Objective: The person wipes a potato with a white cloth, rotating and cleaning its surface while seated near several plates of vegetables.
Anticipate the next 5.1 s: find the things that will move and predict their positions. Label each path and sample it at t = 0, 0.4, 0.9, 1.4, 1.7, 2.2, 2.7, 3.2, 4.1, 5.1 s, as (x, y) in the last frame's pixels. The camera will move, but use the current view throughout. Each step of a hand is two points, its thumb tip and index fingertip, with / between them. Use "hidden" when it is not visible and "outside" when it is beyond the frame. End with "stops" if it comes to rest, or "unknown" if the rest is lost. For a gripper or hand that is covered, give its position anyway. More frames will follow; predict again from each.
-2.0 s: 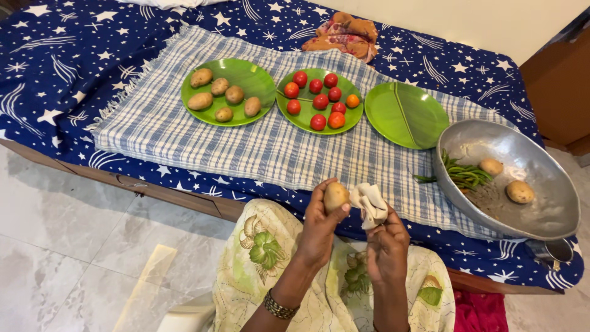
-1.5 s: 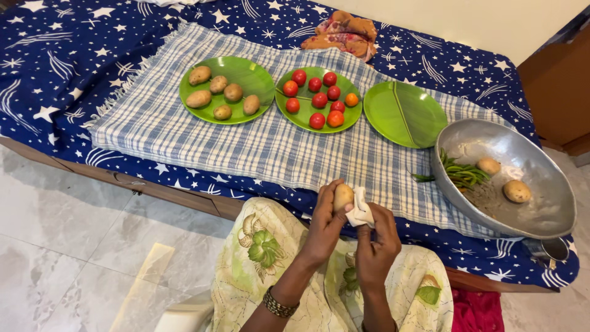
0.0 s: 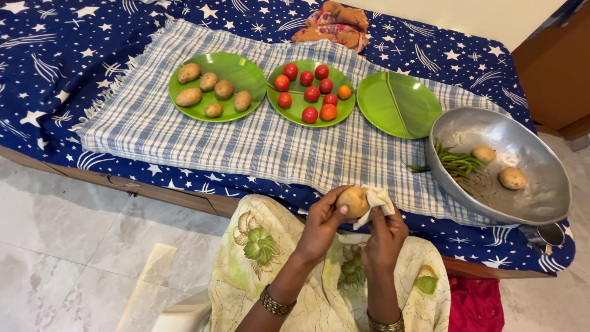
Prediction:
round brown potato: (352, 202) (353, 206) (333, 192) (328, 188) (339, 201) (342, 206) (347, 197) (339, 201) (347, 211) (341, 201)
small white cloth: (377, 202) (372, 206) (344, 209) (333, 211) (360, 205) (367, 205) (347, 213) (355, 209) (370, 207) (373, 205)
left hand: (348, 204)/(354, 188) (350, 214)/(360, 195) (321, 192)/(332, 176) (315, 186)/(329, 177) (327, 192)/(349, 199) (327, 193)/(352, 204) (344, 216)/(350, 184) (349, 221)/(345, 184) (352, 227)/(362, 196) (324, 191)/(343, 182)
right hand: (376, 204)/(377, 191) (369, 207)/(375, 191) (357, 221)/(351, 201) (340, 220)/(338, 203) (359, 209)/(363, 193) (362, 207)/(365, 194) (355, 217)/(355, 200) (364, 218)/(364, 199) (370, 210)/(373, 195) (375, 213)/(380, 195)

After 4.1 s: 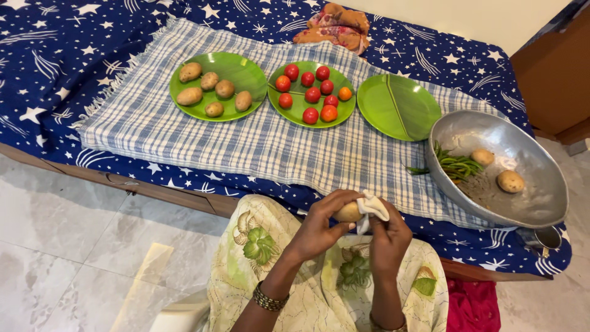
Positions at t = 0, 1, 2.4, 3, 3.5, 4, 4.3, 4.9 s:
round brown potato: (348, 211) (342, 202) (312, 188) (337, 199) (330, 201) (333, 220) (331, 201) (336, 209)
small white cloth: (371, 207) (374, 206) (350, 204) (365, 205) (347, 198) (335, 204) (347, 205) (357, 210)
left hand: (352, 228)/(363, 197) (325, 191)/(344, 183) (298, 183)/(303, 169) (321, 191)/(331, 180) (311, 188)/(329, 182) (321, 194)/(340, 194) (313, 190)/(329, 179) (334, 210)/(334, 192)
right hand: (371, 210)/(374, 196) (376, 214)/(381, 196) (368, 217)/(355, 201) (381, 215)/(370, 198) (361, 215)/(350, 190) (352, 219)/(340, 197) (358, 217)/(348, 194) (354, 216)/(358, 202)

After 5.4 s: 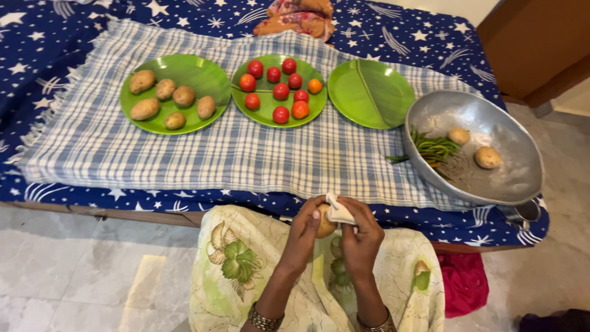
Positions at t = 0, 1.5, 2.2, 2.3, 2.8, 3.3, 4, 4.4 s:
round brown potato: (324, 221) (323, 205) (318, 204) (323, 207) (325, 206) (322, 212) (322, 207) (305, 202)
small white cloth: (338, 211) (345, 212) (330, 219) (341, 218) (348, 217) (335, 217) (332, 213) (312, 220)
left hand: (318, 209)/(330, 196) (327, 219)/(322, 189) (326, 215)/(313, 196) (328, 220)/(318, 198) (328, 218)/(320, 193) (324, 216)/(329, 187) (318, 205)/(325, 194) (288, 199)/(304, 191)
right hand: (342, 216)/(340, 200) (343, 220)/(347, 202) (342, 234)/(333, 211) (350, 227)/(347, 207) (350, 225)/(353, 207) (346, 232)/(338, 210) (345, 221)/(335, 204) (325, 228)/(317, 210)

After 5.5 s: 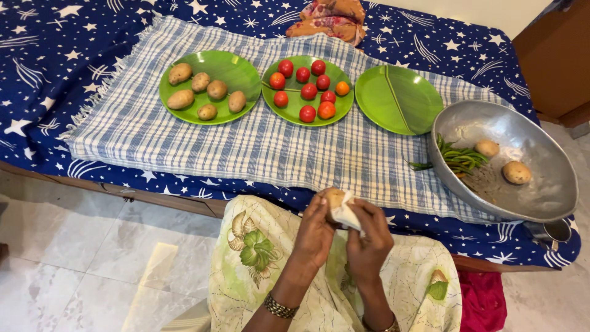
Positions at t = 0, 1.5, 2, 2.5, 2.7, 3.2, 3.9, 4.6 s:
small white cloth: (346, 212) (340, 216) (339, 214) (353, 214) (363, 212) (327, 220) (355, 213) (340, 214)
left hand: (322, 197)/(334, 190) (315, 195)/(328, 186) (317, 196)/(329, 187) (330, 198)/(336, 189) (349, 211)/(341, 190) (304, 192)/(332, 192) (322, 200)/(339, 199) (319, 199)/(349, 201)
right hand: (357, 223)/(352, 202) (345, 220)/(343, 205) (345, 220)/(345, 204) (353, 218)/(353, 203) (360, 218)/(363, 202) (335, 226)/(331, 209) (358, 218)/(360, 200) (344, 223)/(343, 208)

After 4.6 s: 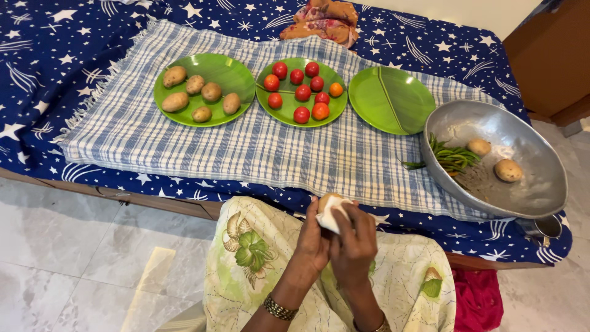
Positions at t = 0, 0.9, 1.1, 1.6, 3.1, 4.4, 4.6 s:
round brown potato: (327, 203) (307, 199) (310, 202) (333, 208) (331, 211) (271, 124) (250, 96)
small white cloth: (332, 214) (319, 220) (346, 211) (318, 225) (360, 207) (426, 214) (434, 238)
left hand: (312, 200)/(342, 201) (286, 189)/(320, 188) (289, 188)/(322, 187) (312, 200)/(341, 207) (313, 200)/(334, 203) (272, 130)/(268, 120) (263, 101)/(243, 86)
right hand: (336, 223)/(335, 208) (330, 229)/(321, 214) (358, 223)/(349, 205) (325, 235)/(320, 221) (372, 223)/(367, 203) (432, 212)/(433, 206) (435, 236)/(438, 229)

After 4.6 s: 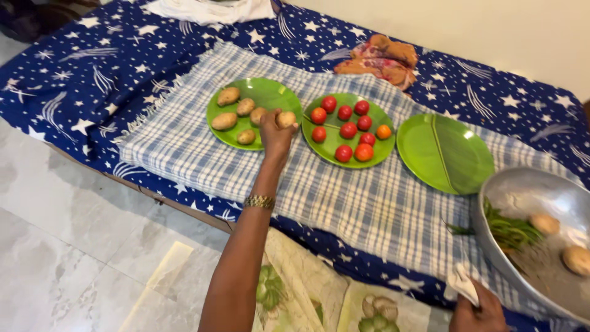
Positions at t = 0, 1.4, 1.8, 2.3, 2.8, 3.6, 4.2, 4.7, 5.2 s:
small white cloth: (462, 285) (346, 257) (320, 259) (289, 262) (366, 246) (339, 245) (368, 244) (358, 249) (385, 233)
large spotted potato: (577, 260) (577, 260) (492, 252) (404, 244) (330, 238) (359, 236) (371, 245) (384, 249) (415, 258)
left hand: (297, 125)/(281, 109) (378, 143)/(381, 137) (430, 215)/(438, 205) (419, 222)/(423, 203) (313, 219)/(318, 219) (333, 220)/(351, 219) (360, 244)/(364, 225) (332, 227)/(340, 209) (366, 214)/(380, 196)
right hand: (464, 283)/(468, 275) (348, 264)/(352, 249) (314, 271)/(315, 260) (310, 272)/(311, 265) (367, 252)/(371, 241) (346, 258)/(340, 242) (378, 258)/(374, 241) (369, 265)/(363, 243) (392, 255)/(388, 233)

